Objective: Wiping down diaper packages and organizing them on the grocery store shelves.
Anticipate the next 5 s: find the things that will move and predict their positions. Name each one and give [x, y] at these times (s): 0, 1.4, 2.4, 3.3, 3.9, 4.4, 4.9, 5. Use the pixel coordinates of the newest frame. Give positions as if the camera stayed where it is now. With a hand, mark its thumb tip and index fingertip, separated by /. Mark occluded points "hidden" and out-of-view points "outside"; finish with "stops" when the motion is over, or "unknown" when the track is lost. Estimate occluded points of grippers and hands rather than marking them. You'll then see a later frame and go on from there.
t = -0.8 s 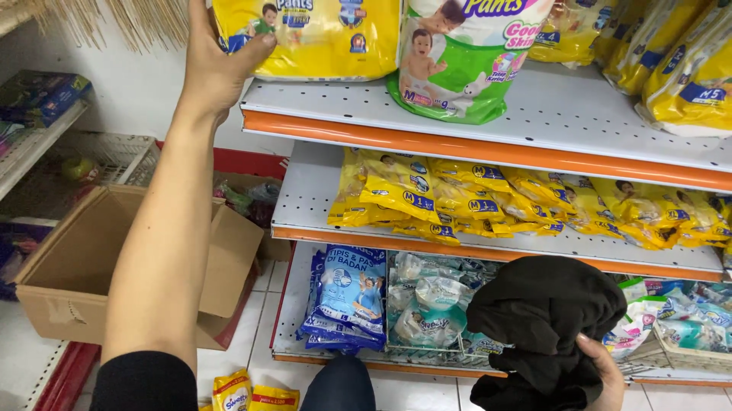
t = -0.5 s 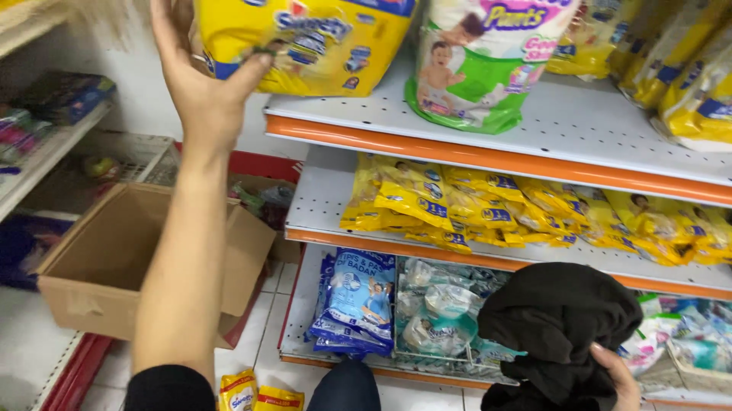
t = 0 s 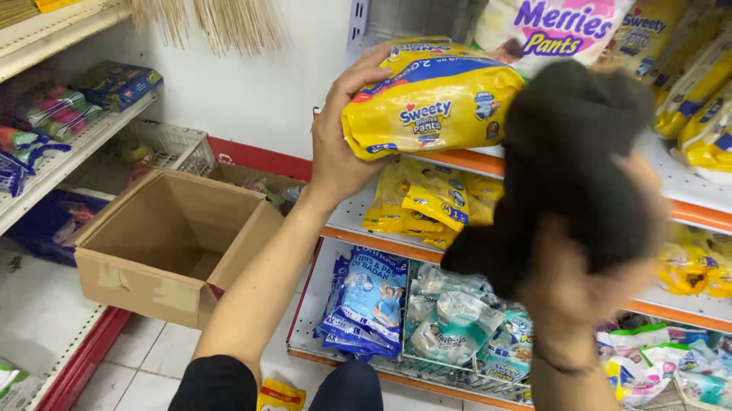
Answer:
yellow Sweety Bronze Pants diaper pack: [429, 100] [375, 55] [394, 47] [397, 51] [401, 54] [404, 59] stops
black cloth: [566, 171] [598, 200] [584, 181] [581, 182] [587, 183] [607, 205] [483, 319] [419, 306]
green and white Merries Pants diaper pack: [549, 34] [549, 34] [545, 70] [535, 81] [535, 82] [531, 87] stops
left hand: [417, 138]/[383, 74] [318, 58]/[278, 13] [372, 87]/[313, 23] [365, 92]/[333, 30] [368, 97]/[330, 25] [359, 90]/[308, 23] [289, 224]/[274, 198] [305, 260]/[294, 227]
right hand: [551, 220]/[588, 183] [613, 128]/[627, 123] [521, 131]/[540, 115] [533, 131]/[557, 118] [541, 128]/[559, 110] [571, 139]/[598, 128] [509, 281]/[505, 270] [432, 276]/[437, 263]

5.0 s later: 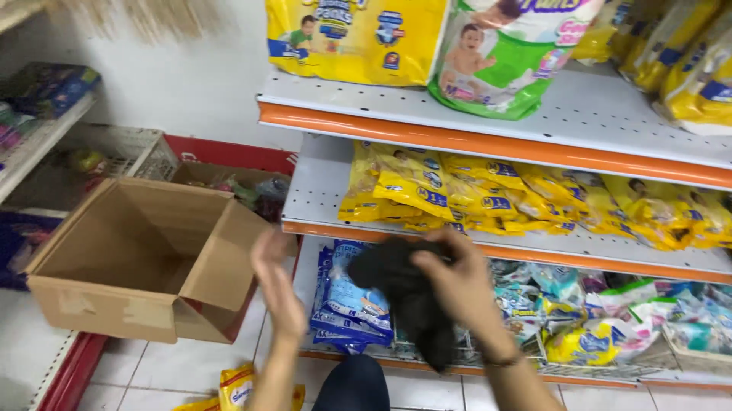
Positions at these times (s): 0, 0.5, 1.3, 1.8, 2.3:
black cloth: [409, 291] [263, 193] [288, 162] [307, 165] [302, 190]
left hand: [281, 264]/[264, 230] [293, 216]/[260, 192] [345, 135]/[338, 114] [338, 165]/[327, 138] [330, 203]/[314, 174]
right hand: [419, 258]/[423, 243] [394, 315]/[385, 285] [466, 343]/[457, 320] [465, 341]/[458, 318] [451, 336]/[439, 320]

